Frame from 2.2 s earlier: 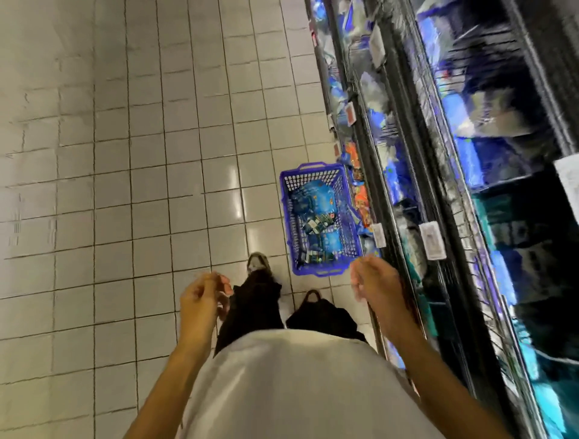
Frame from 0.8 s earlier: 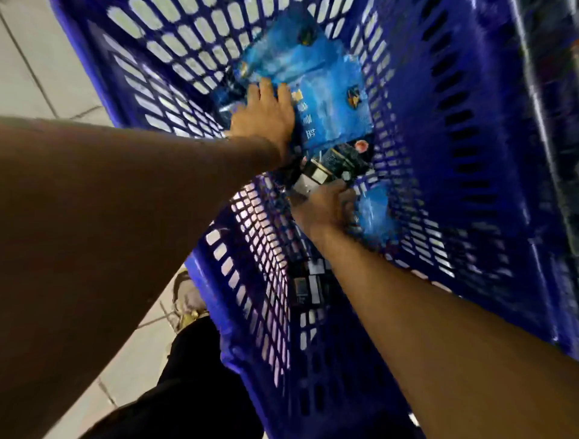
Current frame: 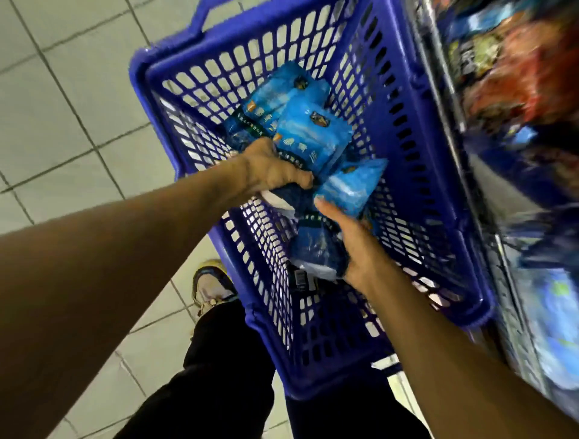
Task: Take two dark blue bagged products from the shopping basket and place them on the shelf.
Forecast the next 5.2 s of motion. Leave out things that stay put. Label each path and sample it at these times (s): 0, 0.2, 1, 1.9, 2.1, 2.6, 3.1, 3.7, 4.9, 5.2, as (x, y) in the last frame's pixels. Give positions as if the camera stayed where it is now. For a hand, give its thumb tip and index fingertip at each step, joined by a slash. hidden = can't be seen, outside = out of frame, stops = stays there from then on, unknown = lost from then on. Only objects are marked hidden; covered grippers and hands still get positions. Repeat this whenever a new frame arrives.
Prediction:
dark blue salt bag: (303, 149) (296, 171) hidden hidden hidden hidden hidden hidden hidden hidden
dark blue salt bag: (337, 217) (368, 260) hidden hidden hidden hidden hidden hidden hidden hidden
left hand: (307, 188)/(306, 168) (308, 213)/(303, 187) unknown
right hand: (311, 200)/(314, 193) (334, 256)/(328, 231) unknown

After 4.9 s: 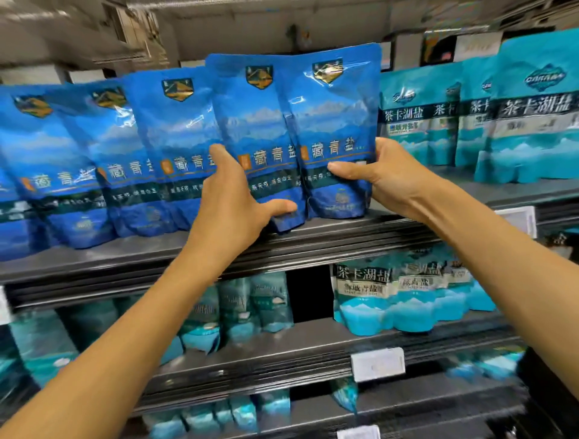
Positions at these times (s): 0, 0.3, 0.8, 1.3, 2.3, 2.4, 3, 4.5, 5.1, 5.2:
dark blue salt bag: (258, 140) (247, 139) (239, 140) (241, 139) (199, 209) (199, 209) hidden hidden hidden hidden
dark blue salt bag: (332, 134) (315, 134) (307, 135) (304, 134) (229, 216) (229, 216) hidden hidden hidden hidden
left hand: (299, 199)/(241, 167) (283, 207)/(223, 164) (273, 209)/(207, 145) (267, 204)/(205, 143) (155, 348)/(159, 358) (140, 395)/(142, 409) outside unknown
right hand: (331, 172)/(323, 154) (315, 175)/(313, 160) (306, 169)/(308, 159) (301, 168)/(302, 167) (229, 320)/(233, 345) (218, 367)/(223, 393) outside outside outside outside

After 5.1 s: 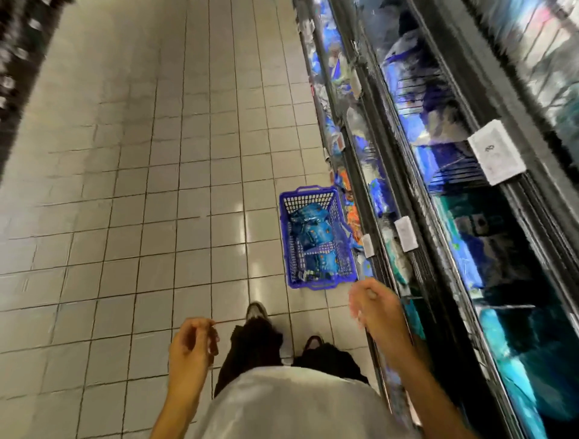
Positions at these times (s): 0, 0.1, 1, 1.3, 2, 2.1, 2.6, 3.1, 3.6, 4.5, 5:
dark blue salt bag: (315, 234) (315, 234) (315, 234) (315, 234) (313, 238) (311, 236) (286, 219) (277, 166) (309, 148) (367, 429) outside
dark blue salt bag: (322, 262) (322, 262) (322, 262) (322, 262) (319, 260) (317, 259) (319, 234) (332, 189) (366, 203) outside outside
left hand: (204, 320)/(216, 327) (201, 300)/(212, 307) (302, 230)/(300, 234) (311, 236)/(304, 229) (314, 247)/(309, 244) (313, 246)/(308, 243) (292, 223)/(290, 224) (281, 176)/(283, 177) (311, 147)/(314, 156) outside/(373, 432) outside
right hand: (351, 288)/(352, 302) (333, 262)/(335, 273) (318, 253)/(317, 253) (316, 252)/(322, 263) (310, 258)/(317, 262) (308, 257)/(316, 263) (310, 234)/(319, 231) (340, 180)/(324, 187) (359, 185)/(368, 197) outside outside

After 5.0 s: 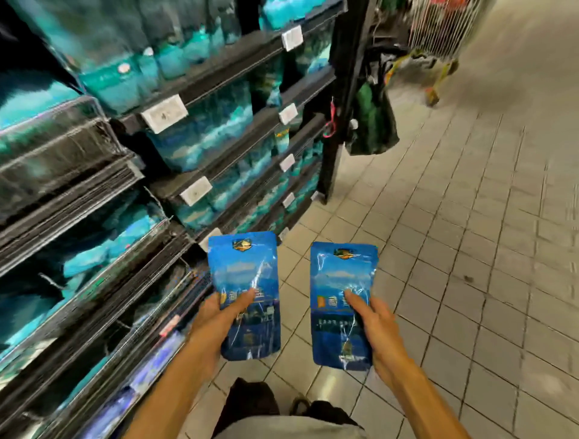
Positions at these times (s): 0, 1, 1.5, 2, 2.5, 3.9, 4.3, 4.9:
dark blue salt bag: (246, 294) (273, 5) outside outside outside outside hidden hidden
dark blue salt bag: (343, 305) (332, 16) outside outside outside outside hidden hidden
left hand: (254, 295)/(252, 288) (278, 15)/(258, 16) outside outside outside (186, 126)/(194, 133) (233, 220)/(240, 222) (317, 332)/(320, 313)
right hand: (343, 294)/(339, 292) (332, 11)/(322, 18) outside outside outside (218, 80)/(223, 81) (275, 173)/(276, 169) (277, 252)/(278, 247)

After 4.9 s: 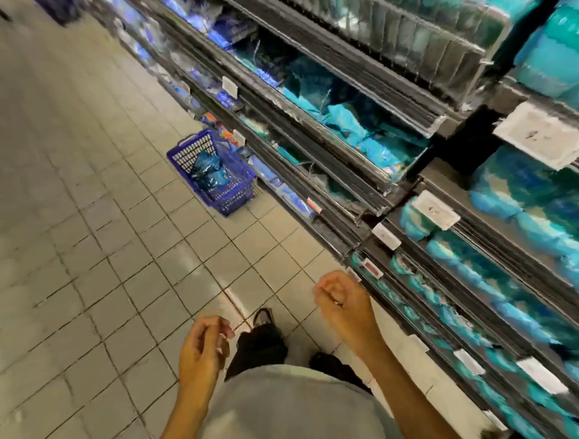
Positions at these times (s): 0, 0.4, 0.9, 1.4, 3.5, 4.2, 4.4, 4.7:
dark blue salt bag: (204, 165) (204, 165) (204, 165) (204, 165) (204, 164) (210, 174) (203, 167) (176, 144)
dark blue salt bag: (214, 179) (214, 179) (214, 179) (214, 179) (218, 180) (220, 185) (213, 176) (197, 156)
left hand: (214, 318)/(231, 327) (137, 287)/(152, 291) (120, 186)/(131, 190) (106, 139)/(118, 145) (205, 177)/(192, 172) (210, 180)/(208, 181) (203, 176)/(204, 179) (182, 154)/(184, 155)
right hand: (314, 292)/(317, 293) (207, 218)/(206, 220) (233, 191)/(228, 191) (214, 131)/(211, 128) (209, 180)/(209, 185) (215, 186)/(219, 188) (212, 178)/(211, 175) (195, 157)/(196, 155)

